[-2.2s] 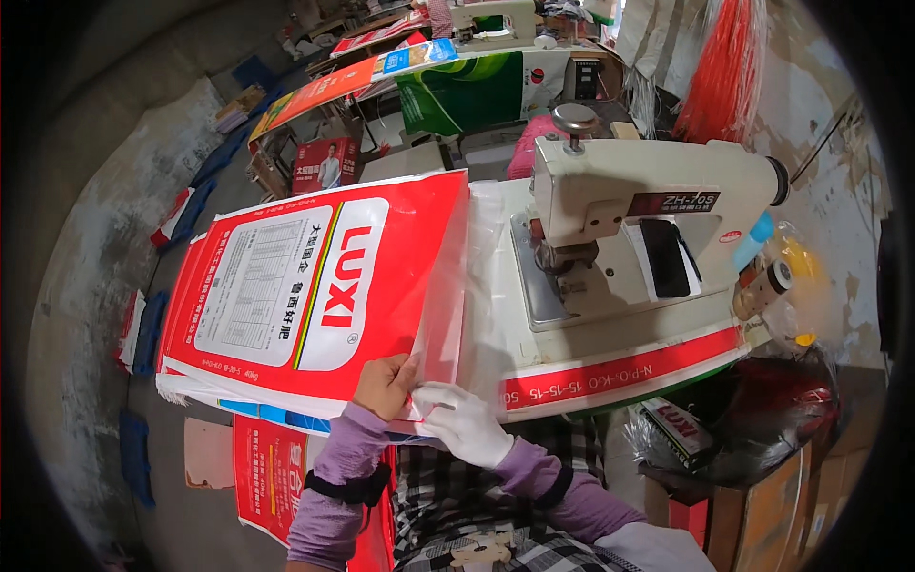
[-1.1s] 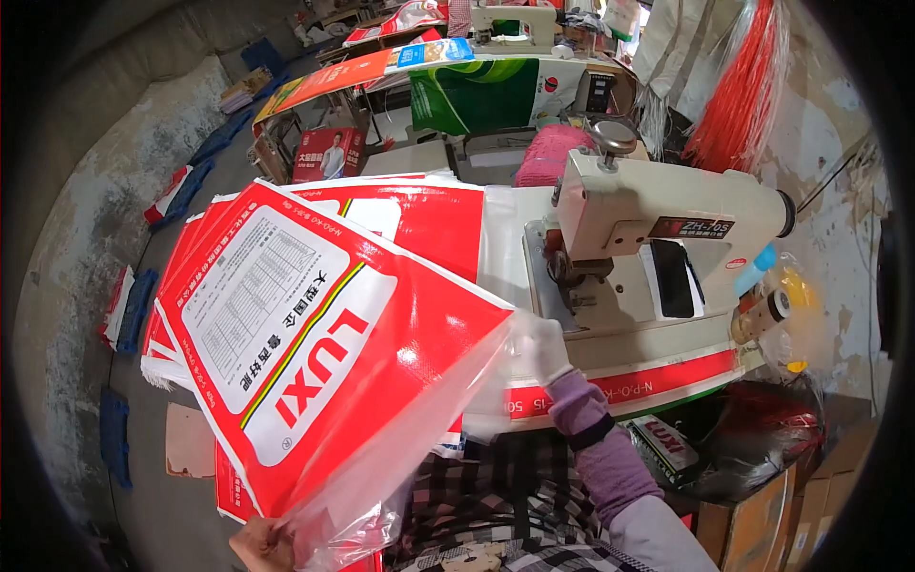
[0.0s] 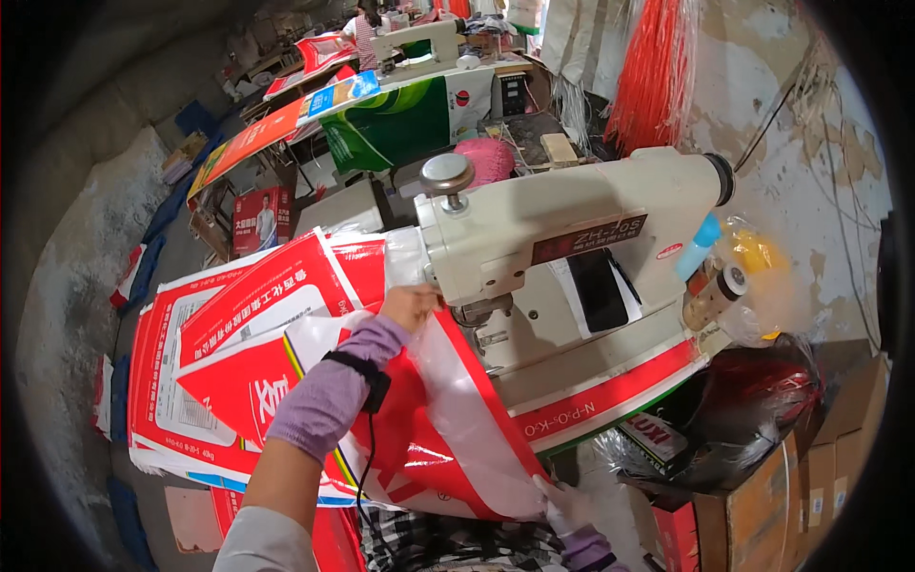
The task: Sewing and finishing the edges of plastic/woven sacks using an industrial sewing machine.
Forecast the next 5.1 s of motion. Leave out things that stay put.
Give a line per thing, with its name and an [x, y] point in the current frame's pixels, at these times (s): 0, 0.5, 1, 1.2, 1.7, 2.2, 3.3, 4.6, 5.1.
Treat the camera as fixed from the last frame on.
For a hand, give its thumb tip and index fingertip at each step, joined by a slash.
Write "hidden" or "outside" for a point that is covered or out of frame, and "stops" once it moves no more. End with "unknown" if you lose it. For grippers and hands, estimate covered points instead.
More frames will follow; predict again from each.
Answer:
red and white LUXI woven sack: [365, 400] [347, 335] [304, 357] [312, 374] [323, 374] [344, 323] [295, 360] [334, 380] [324, 369]
left hand: [427, 310]/[441, 307] [461, 355]/[464, 360] [419, 486]/[424, 503] [436, 492]/[439, 489] [463, 540]/[453, 527] [484, 444]/[483, 437] [420, 476]/[422, 477] [356, 385]/[357, 387] [228, 378]/[210, 299]
right hand: [550, 494]/[540, 478] [512, 491]/[506, 464] [433, 417]/[433, 396] [464, 432]/[450, 411] [462, 478]/[480, 436] [497, 422]/[499, 403] [469, 448]/[450, 439] [477, 438]/[483, 389] [471, 387]/[480, 354]

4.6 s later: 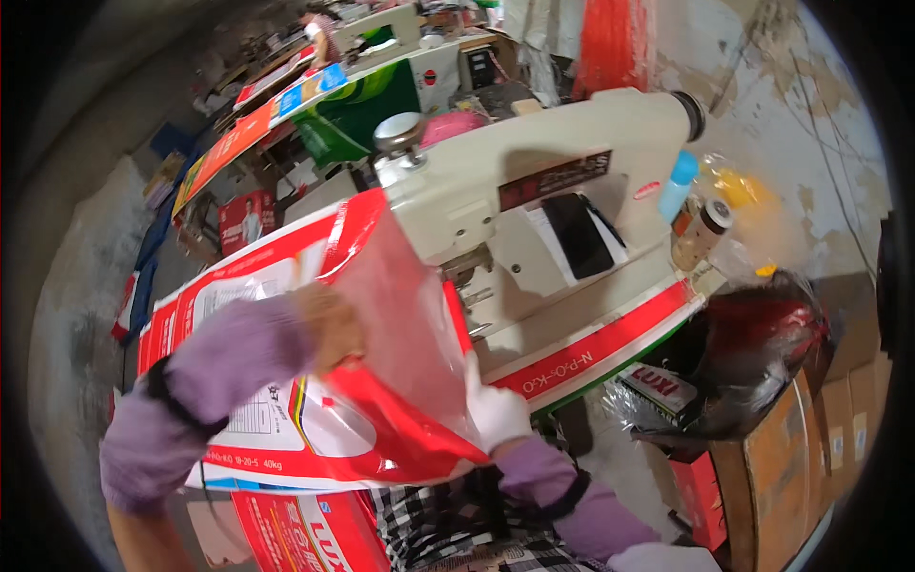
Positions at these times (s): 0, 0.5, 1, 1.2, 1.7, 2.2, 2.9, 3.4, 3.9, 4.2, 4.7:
red and white LUXI woven sack: [322, 357] [304, 350] [268, 282] [265, 359] [277, 393] [292, 394] [283, 391] [291, 398] [301, 400] [294, 365] [266, 360]
left hand: [342, 358]/[344, 361] [218, 368]/[188, 287] [44, 268]/[49, 247] [99, 411]/[103, 403] [385, 308]/[388, 296] [442, 361]/[449, 347] [408, 346]/[420, 322] [463, 322]/[454, 305] [419, 320]/[414, 300] [321, 485]/[299, 447] [201, 447]/[195, 436]
right hand: [475, 402]/[476, 351] [464, 351]/[469, 317] [435, 410]/[449, 414] [439, 497]/[430, 482] [464, 499]/[476, 508] [457, 524]/[476, 521] [439, 360]/[439, 353] [510, 460]/[489, 448] [490, 496]/[490, 491] [473, 435]/[478, 428] [335, 465]/[341, 459]

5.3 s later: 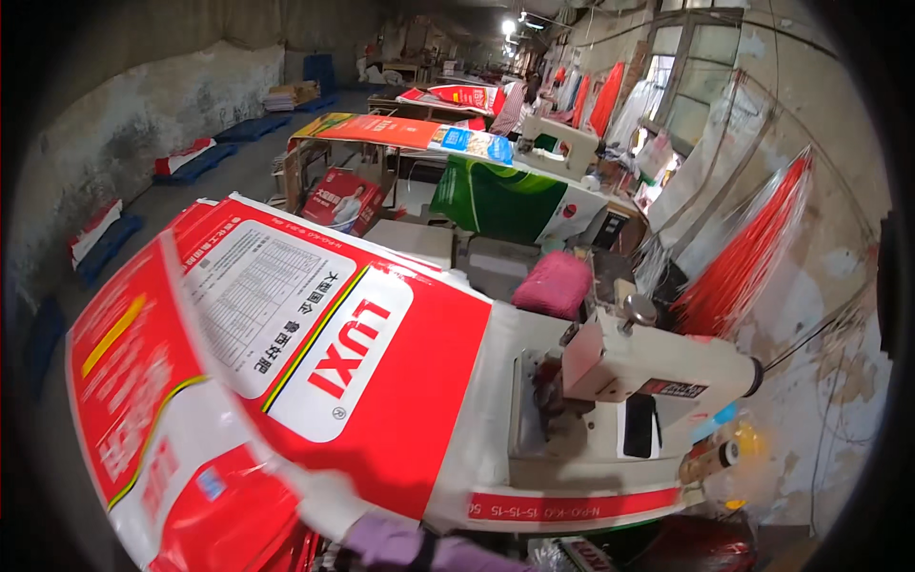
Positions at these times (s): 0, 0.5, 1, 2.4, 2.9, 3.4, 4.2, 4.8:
red and white LUXI woven sack: [164, 443] [191, 513] [197, 478] stops
red and white LUXI woven sack: [322, 336] [322, 336] [322, 336] [296, 327] [292, 353] [290, 387] [218, 354] [386, 428]
left hand: outside outside [215, 543]/[215, 536] [403, 468]/[402, 456] [348, 548]/[338, 540] [233, 564]/[236, 553] [243, 192]/[256, 187] [504, 385]/[520, 394]
right hand: [312, 485]/[289, 457] [323, 513]/[324, 509] [313, 549]/[318, 550] [415, 473]/[417, 467] [375, 524]/[375, 521] [525, 423]/[559, 412] [411, 556]/[400, 532] outside

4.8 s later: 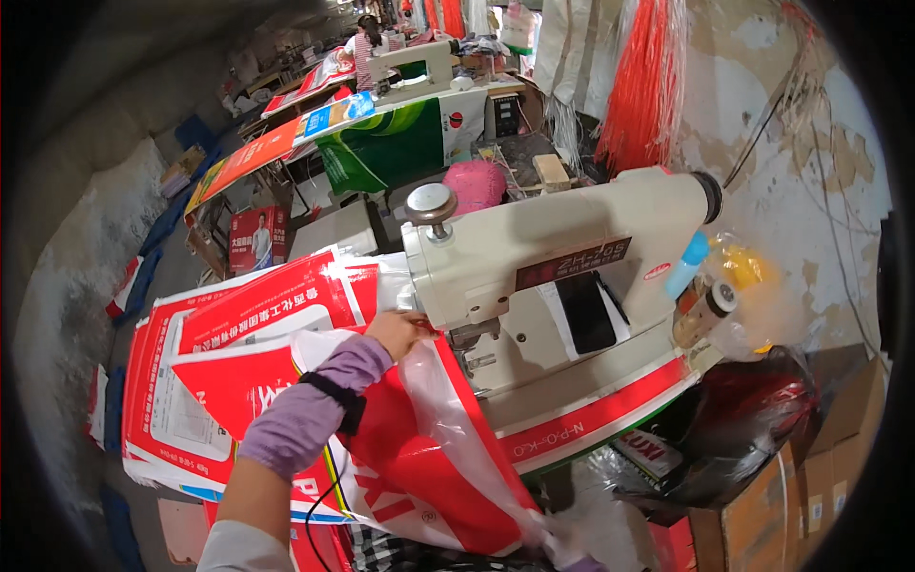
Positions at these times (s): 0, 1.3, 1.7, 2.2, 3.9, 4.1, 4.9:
red and white LUXI woven sack: [365, 422] [301, 375] [299, 372] [296, 399] [296, 371] [295, 390] [304, 401]
left hand: [416, 339]/[435, 339] [417, 544]/[414, 537] [363, 523]/[368, 520] [452, 569]/[447, 555] [388, 434]/[396, 422] [394, 507]/[415, 504] outside/[472, 559]
right hand: [537, 529]/[529, 518] [425, 499]/[432, 461] [400, 480]/[411, 448] [464, 543]/[460, 524] [449, 486]/[440, 473] [463, 496]/[453, 490] [460, 439]/[476, 405]

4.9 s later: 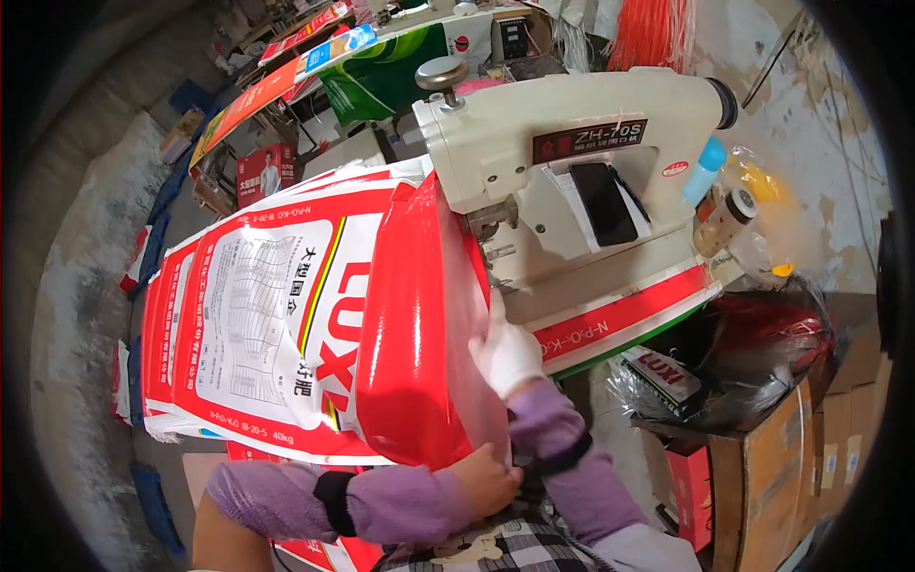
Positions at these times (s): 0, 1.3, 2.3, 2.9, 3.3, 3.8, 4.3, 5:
red and white LUXI woven sack: [329, 315] [299, 228] [270, 306] [276, 298] [274, 299] [310, 303] [315, 261] [217, 388]
left hand: [500, 491]/[501, 476] [86, 178]/[85, 170] [420, 303]/[421, 275] [436, 304]/[443, 281] [487, 290]/[481, 273] [501, 293]/[503, 259] [261, 390]/[259, 352] [293, 543]/[303, 546]
right hand: [490, 341]/[506, 304] [443, 379]/[439, 364] [463, 329]/[473, 304] [467, 313]/[466, 310] [513, 388]/[492, 365] [523, 437]/[523, 441] [444, 398]/[451, 389] [347, 341]/[342, 306]

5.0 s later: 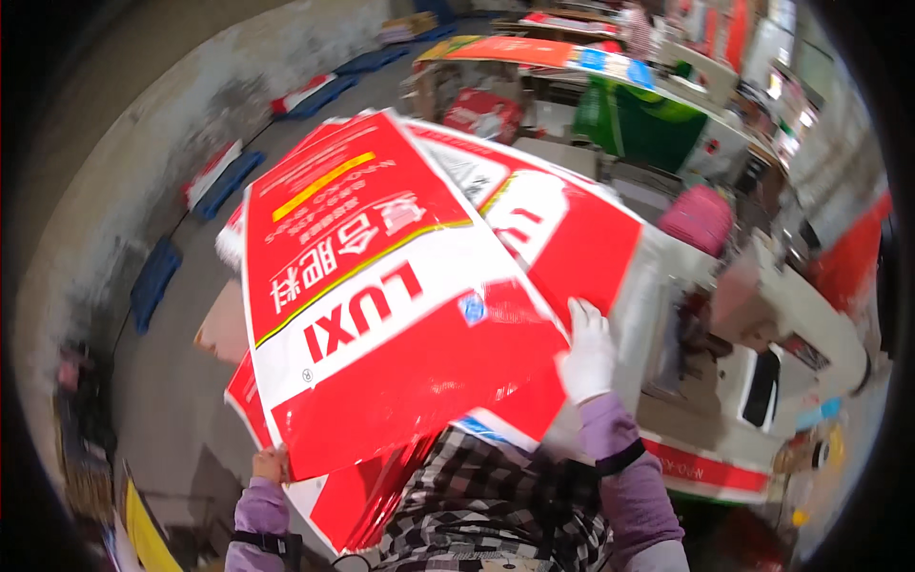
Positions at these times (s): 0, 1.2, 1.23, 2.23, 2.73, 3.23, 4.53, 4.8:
red and white LUXI woven sack: [379, 293] [308, 419] [307, 421] [337, 426] stops
red and white LUXI woven sack: [550, 236] [550, 236] [550, 236] [465, 247] [467, 243] [466, 243] [451, 292] [465, 301]
left hand: [281, 447]/[287, 455] [303, 502]/[300, 496] [302, 485]/[300, 478] [569, 379]/[561, 383] [562, 369]/[558, 376] [544, 379]/[546, 356] [327, 476]/[345, 466] [333, 472]/[342, 466]
right hand: [539, 347]/[563, 318] [436, 431]/[437, 425] [432, 447]/[430, 441] [571, 399]/[561, 406] [596, 396]/[617, 384] [541, 384]/[543, 385] [585, 352]/[591, 347] [647, 355]/[678, 349]

